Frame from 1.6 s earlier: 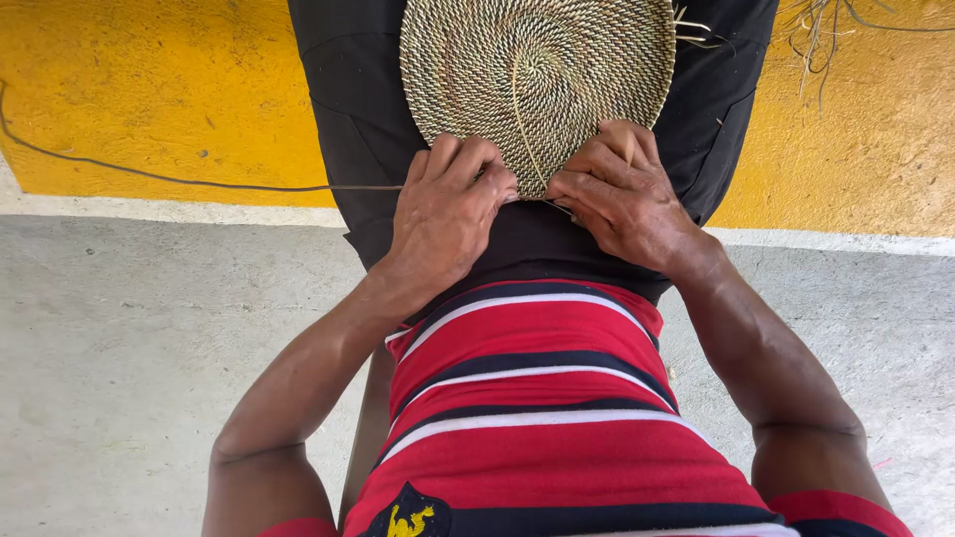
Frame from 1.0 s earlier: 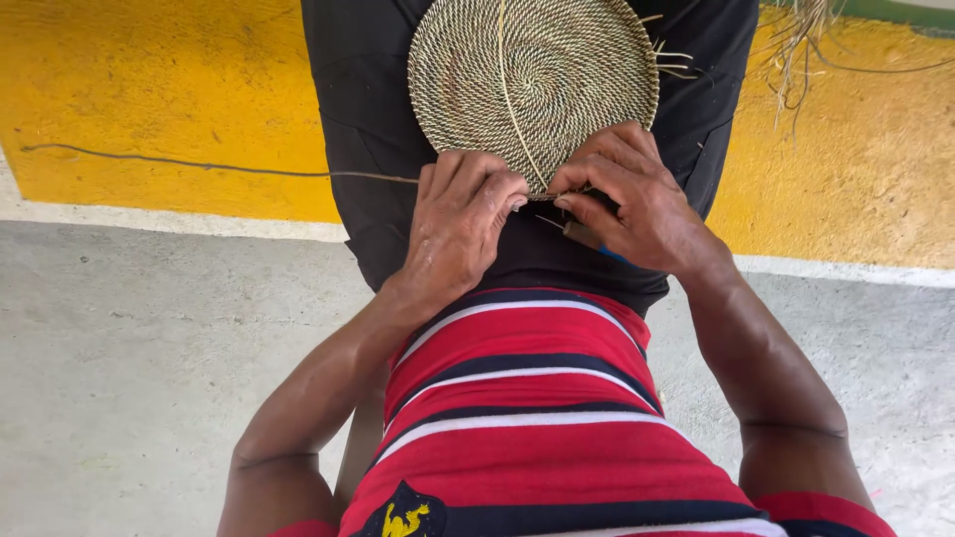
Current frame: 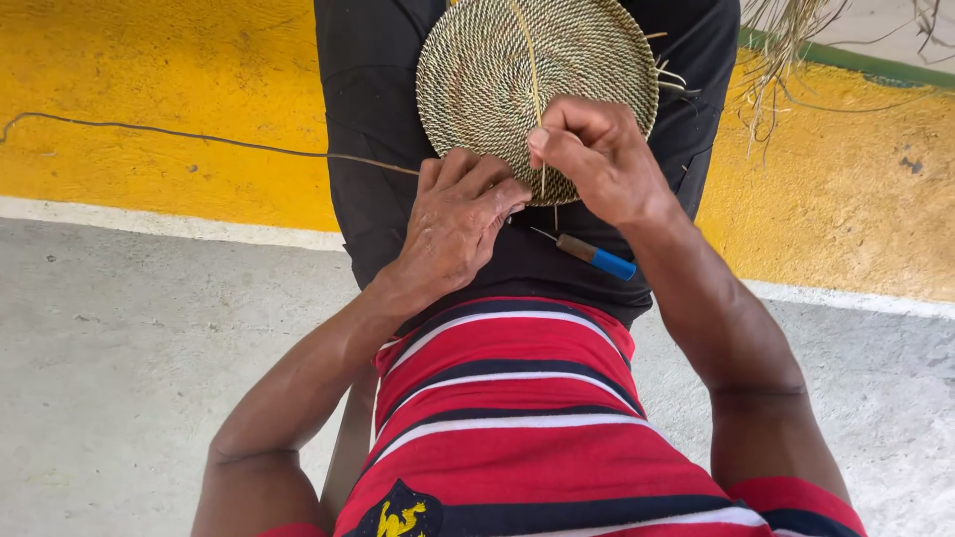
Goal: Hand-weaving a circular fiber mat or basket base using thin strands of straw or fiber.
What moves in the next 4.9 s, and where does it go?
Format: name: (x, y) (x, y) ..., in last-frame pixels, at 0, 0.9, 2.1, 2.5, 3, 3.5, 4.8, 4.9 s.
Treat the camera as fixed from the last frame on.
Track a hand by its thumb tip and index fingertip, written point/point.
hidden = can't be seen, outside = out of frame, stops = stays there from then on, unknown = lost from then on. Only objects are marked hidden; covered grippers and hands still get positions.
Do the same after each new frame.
round woven fiber mat: (537, 92) (538, 88) (543, 111) (541, 99) (541, 96) (553, 99) (540, 110) (542, 114)
pale straw weaving strand: (536, 104) (672, 78) (578, 300) (556, 172) (527, 106) (604, 164) (561, 286) (554, 287)
long dark core strand: (201, 137) (181, 103) (190, 128) (206, 134) (240, 152) (230, 149) (212, 188) (214, 197)
left hand: (510, 213)/(527, 198) (541, 154)/(570, 143) (515, 227)/(554, 209) (522, 213)/(558, 197) (514, 214)/(545, 199) (528, 206)/(550, 189) (525, 228)/(531, 207) (522, 232)/(518, 218)
right hand: (536, 138)/(549, 162) (606, 165)/(623, 156) (547, 205)/(534, 191) (565, 131)/(549, 102) outside/(542, 10) (634, 265)/(634, 241) (539, 209)/(528, 194) (533, 224)/(533, 213)

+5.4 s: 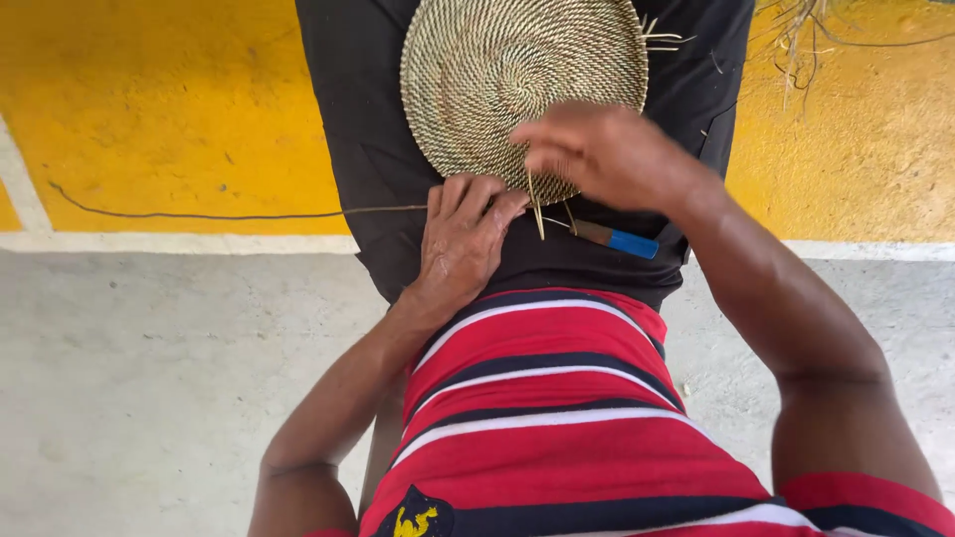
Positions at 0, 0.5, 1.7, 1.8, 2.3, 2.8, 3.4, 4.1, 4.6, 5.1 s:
round woven fiber mat: (524, 84) (526, 112) (522, 94) (522, 94) (518, 95) (516, 98) (516, 94) (516, 104) (531, 109) (529, 113)
pale straw weaving strand: (534, 197) (519, 140) (612, 190) (609, 191) (607, 189) (599, 200) (606, 175) (554, 266) (538, 286) (543, 289)
long dark core strand: (231, 218) (256, 214) (225, 199) (223, 198) (221, 197) (220, 195) (216, 197) (228, 206) (234, 206) (241, 215)
left hand: (513, 214)/(524, 198) (517, 216)/(523, 203) (528, 187)/(549, 168) (531, 188)/(549, 171) (529, 188)/(551, 167) (528, 181)/(548, 162) (523, 184)/(548, 164) (514, 212)/(537, 192) (514, 240)/(532, 223) (516, 237)/(512, 229)
right hand: (533, 148)/(522, 113) (462, 11)/(494, 34) (556, 207)/(562, 202) (553, 204)/(562, 200) (552, 200)/(565, 194) (557, 212)/(555, 205) (551, 189)/(563, 180) (568, 196)/(566, 188) (541, 222)/(536, 202) (535, 230)/(524, 216)

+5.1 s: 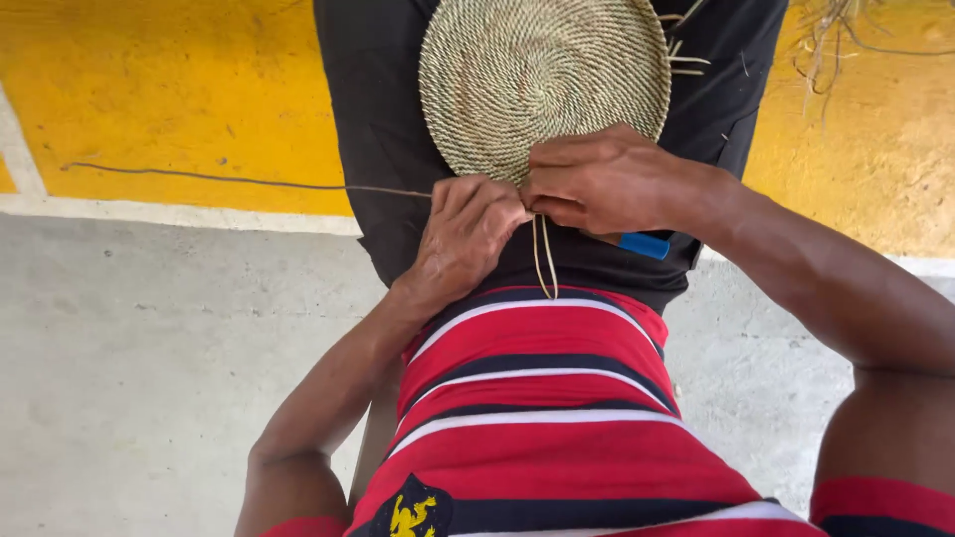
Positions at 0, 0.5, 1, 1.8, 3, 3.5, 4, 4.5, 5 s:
round woven fiber mat: (545, 90) (551, 99) (549, 94) (541, 112) (535, 99) (525, 105) (531, 105) (528, 101) (530, 88)
pale straw weaving strand: (548, 272) (545, 258) (547, 249) (533, 140) (514, 148) (514, 148) (514, 148) (514, 148) (563, 172)
long dark core strand: (246, 180) (238, 176) (251, 181) (272, 183) (224, 246) (203, 223) (197, 233) (212, 232) (232, 191)
left hand: (524, 219)/(520, 210) (525, 227)/(525, 218) (519, 225)/(522, 215) (511, 228)/(538, 214) (481, 228)/(468, 216) (504, 203)/(494, 175) (503, 233)/(485, 208) (517, 232)/(508, 200) (514, 210)/(506, 194)
right hand: (544, 212)/(533, 197) (596, 71)/(593, 45) (549, 192)/(546, 179) (496, 25)/(523, 36) (555, 225)/(551, 207) (552, 235)/(538, 216) (544, 233)/(535, 215) (550, 222)/(546, 204) (533, 155)/(538, 141)

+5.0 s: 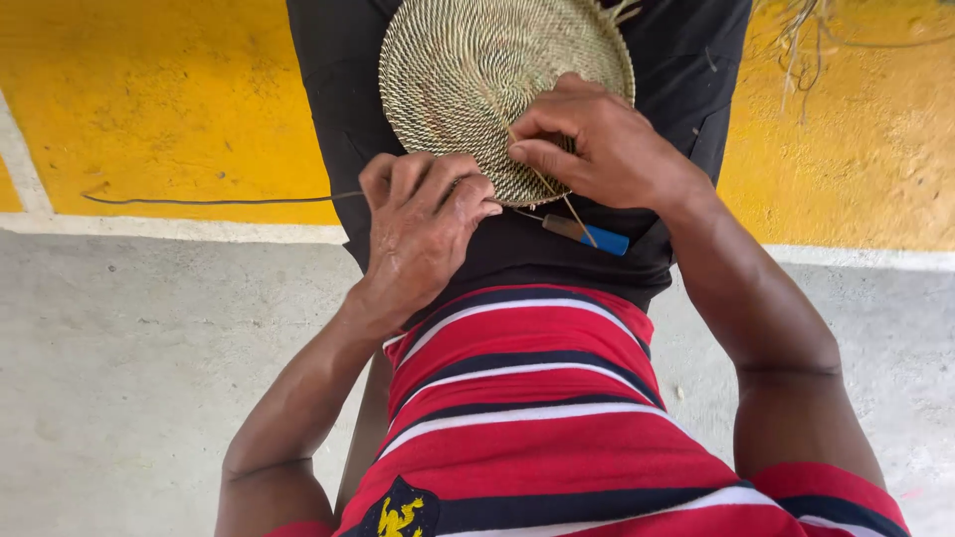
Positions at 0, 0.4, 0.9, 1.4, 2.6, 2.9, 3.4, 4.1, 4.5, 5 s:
round woven fiber mat: (507, 92) (513, 46) (512, 42) (502, 52) (501, 60) (508, 56) (503, 75) (503, 89) stops
pale straw weaving strand: (530, 164) outside (600, 46) (615, 53) (610, 77) (611, 82) (596, 131) (545, 231) (537, 237) (544, 220)
long dark core strand: (224, 201) (167, 114) (128, 90) (121, 80) (128, 79) (141, 79) (168, 100) (215, 136) (214, 121) (224, 140)
left hand: (499, 210)/(489, 195) (529, 133)/(521, 111) (505, 100)/(496, 89) (505, 106)/(488, 97) (512, 129)/(497, 126) (517, 135)/(504, 125) (516, 168)/(507, 152) (507, 231)/(509, 214) (499, 237)/(504, 226) (506, 226)/(505, 207)
right hand: (515, 157)/(519, 144) (596, 32)/(585, 48) (608, 186)/(616, 131) (584, 137)/(599, 120) (566, 139)/(578, 129) (567, 133)/(578, 129) (555, 172)/(560, 162) (528, 215)/(521, 200) (523, 201)/(520, 179) (501, 173)/(520, 172)

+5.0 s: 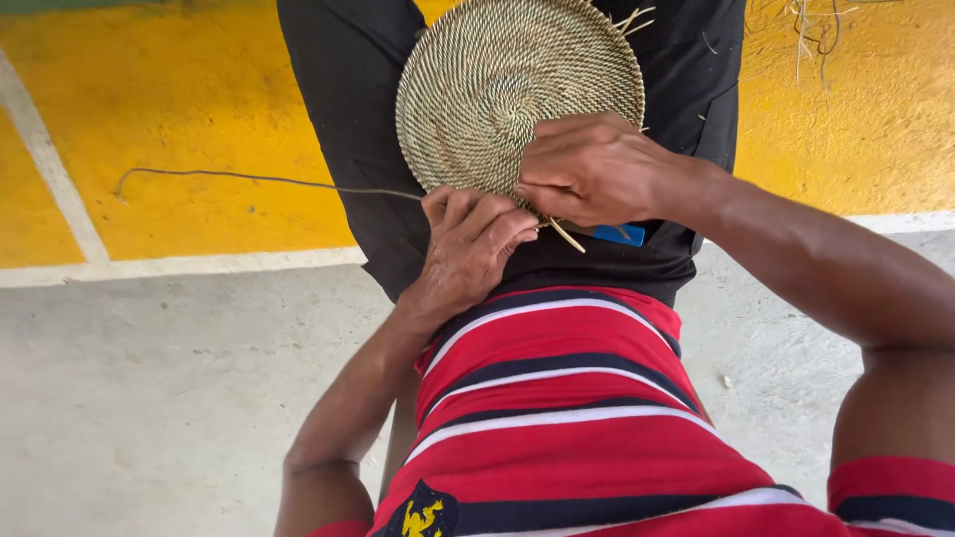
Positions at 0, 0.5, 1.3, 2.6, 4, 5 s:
round woven fiber mat: (519, 107) (533, 138) (523, 108) (523, 110) (510, 99) (508, 111)
pale straw weaving strand: (566, 236) (501, 166) (589, 181) (570, 259) (518, 254) (590, 173)
long dark core strand: (269, 179) (283, 171) (250, 181) (260, 206) (267, 203) (238, 191)
left hand: (534, 238)/(532, 219) (530, 241)/(532, 225) (534, 220)/(543, 194) (537, 233)/(527, 219) (528, 219)/(531, 200) (522, 203)/(546, 179)
right hand: (526, 187)/(544, 184) (411, 86)/(442, 74) (572, 232)/(581, 215) (537, 223)/(541, 209) (604, 304)/(580, 282) (572, 219)/(579, 210)

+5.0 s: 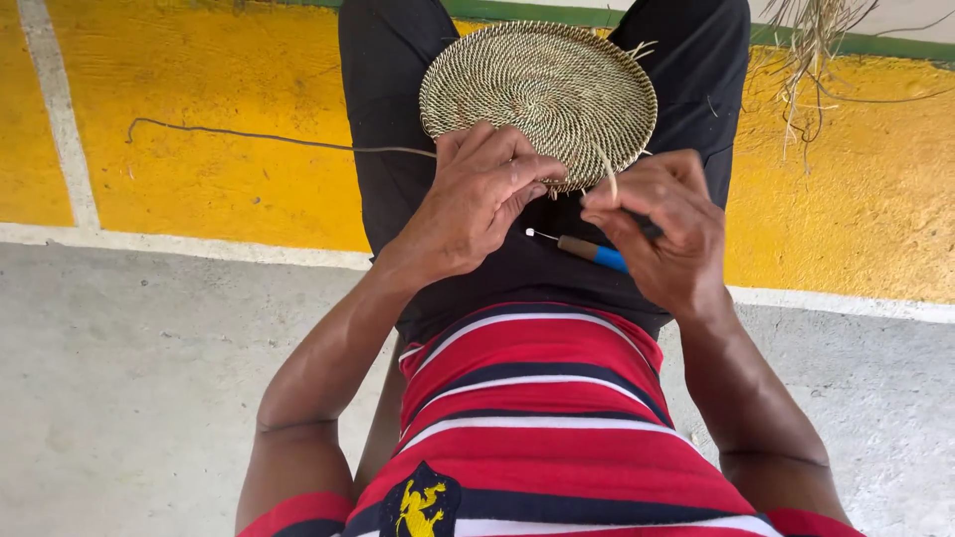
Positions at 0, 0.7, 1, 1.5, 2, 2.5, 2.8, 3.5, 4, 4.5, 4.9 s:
round woven fiber mat: (539, 104) (536, 99) (539, 101) (537, 105) (536, 104) (537, 105) (534, 108) (526, 118) (535, 121) (533, 113) (530, 125)
pale straw weaving strand: (607, 172) (618, 172) (620, 180) (619, 181) (620, 186) (616, 182) (605, 196) (556, 258) (559, 266) (556, 237) (519, 184)
long dark core strand: (269, 139) (271, 129) (274, 126) (266, 123) (263, 120) (267, 121) (272, 127) (253, 168) (260, 182) (267, 167) (291, 166)
left hand: (538, 194)/(565, 173) (537, 194)/(567, 174) (541, 194)/(570, 171) (534, 194)/(569, 171) (542, 193)/(569, 173) (544, 195)/(571, 173) (536, 203)/(567, 180) (522, 240)/(521, 228) (533, 246)/(532, 228) (522, 239)/(537, 224) (518, 239)/(531, 226)
right hand: (583, 215)/(593, 205) (566, 205)/(580, 194) (568, 205)/(577, 197) (565, 204)/(575, 198) (566, 210)/(575, 204) (562, 203)/(571, 192) (561, 217)/(573, 210) (543, 232)/(532, 211) (552, 228)/(553, 215) (537, 215)/(529, 203) (483, 109)/(501, 99)

